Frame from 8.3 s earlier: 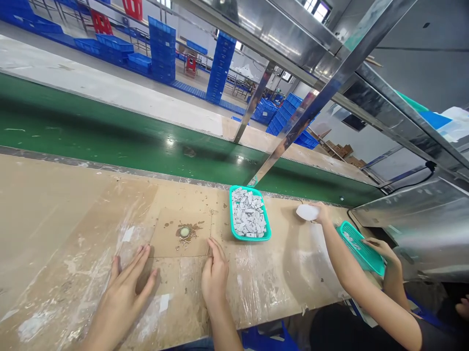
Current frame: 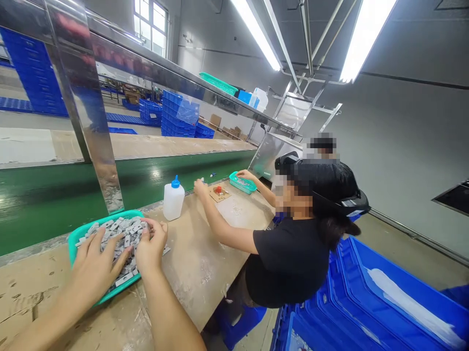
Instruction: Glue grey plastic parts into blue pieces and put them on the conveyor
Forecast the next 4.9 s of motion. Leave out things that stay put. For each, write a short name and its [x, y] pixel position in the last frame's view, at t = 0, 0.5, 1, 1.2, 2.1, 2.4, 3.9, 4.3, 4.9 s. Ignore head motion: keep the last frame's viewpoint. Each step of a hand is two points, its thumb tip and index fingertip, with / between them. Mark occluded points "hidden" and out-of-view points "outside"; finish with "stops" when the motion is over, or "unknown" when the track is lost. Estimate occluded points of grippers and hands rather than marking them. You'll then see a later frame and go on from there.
dark blue plastic piece: hidden hidden hidden hidden [148, 194] [148, 194] hidden outside outside
small grey plastic part: hidden hidden hidden hidden hidden [150, 225] [158, 221] [140, 226] outside
right hand: [146, 233]/[140, 219] [142, 234]/[136, 221] [139, 231]/[138, 221] [141, 228]/[141, 219] [144, 230]/[143, 220] [146, 226]/[152, 222] [155, 222]/[159, 223] [133, 234]/[140, 228] outside

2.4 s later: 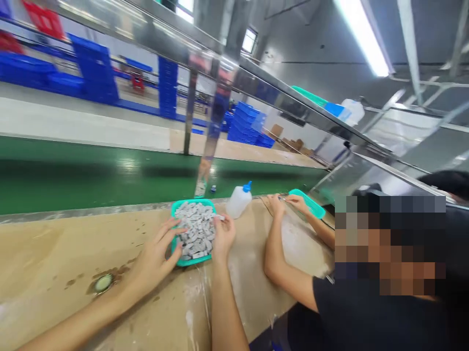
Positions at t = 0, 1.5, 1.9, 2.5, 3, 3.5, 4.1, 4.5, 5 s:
dark blue plastic piece: [213, 188] hidden [71, 246] [104, 257] [122, 235] [128, 232] [126, 242] [127, 260] [137, 294]
small grey plastic part: [219, 217] [218, 223] [227, 222] [173, 262] [174, 261] [174, 261] [180, 257] [174, 263] [180, 270]
right hand: [217, 217]/[221, 215] [224, 217]/[224, 217] [211, 222]/[216, 218] [125, 272]/[116, 259] [121, 280]/[99, 277] [118, 283]/[96, 279] [123, 276]/[98, 272] [123, 275]/[98, 270] [120, 271]/[105, 265]

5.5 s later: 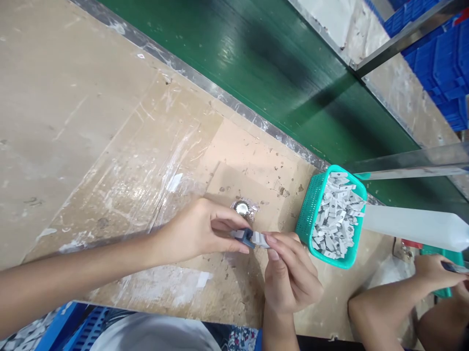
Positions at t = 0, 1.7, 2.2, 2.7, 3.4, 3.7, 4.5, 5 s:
dark blue plastic piece: [245, 237] [246, 280] hidden hidden hidden hidden hidden hidden
small grey plastic part: [259, 239] [286, 292] hidden hidden hidden hidden hidden hidden
dark blue plastic piece: hidden [390, 146] [390, 146] [381, 136] hidden hidden [186, 196] [204, 204]
small grey plastic part: hidden hidden hidden [374, 248] [262, 221] [251, 214] [241, 210] [253, 212]
left hand: [255, 258]/[253, 236] [250, 259]/[237, 238] unknown
right hand: [274, 250]/[269, 238] [299, 301]/[293, 266] [336, 209]/[341, 208] [377, 252]/[363, 233] [270, 228]/[266, 214] [255, 225]/[258, 213] [247, 220]/[245, 214] [256, 225]/[256, 221]

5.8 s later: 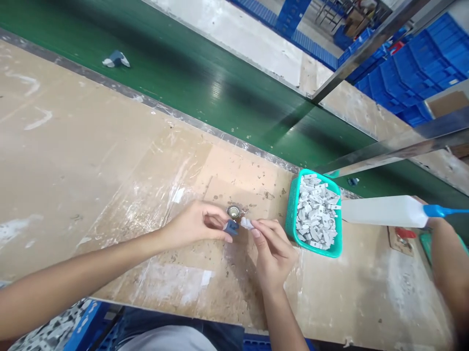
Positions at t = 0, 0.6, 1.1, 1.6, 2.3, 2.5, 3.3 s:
dark blue plastic piece: [232, 227] [231, 229] [231, 233] [232, 249] [228, 165] [232, 122] [218, 113]
small grey plastic part: [246, 223] [234, 226] [235, 232] [241, 244] [230, 163] [234, 123] [223, 117]
left hand: [233, 243]/[232, 228] [232, 244]/[234, 230] [234, 247]/[234, 239] [234, 250]/[235, 245] [231, 169]/[229, 158] [233, 125]/[230, 119] [286, 145]/[284, 133]
right hand: [254, 230]/[252, 222] [243, 235]/[239, 225] [252, 245]/[240, 232] [273, 259]/[237, 236] [326, 222]/[320, 206] [326, 223]/[311, 209] [327, 226]/[318, 214]

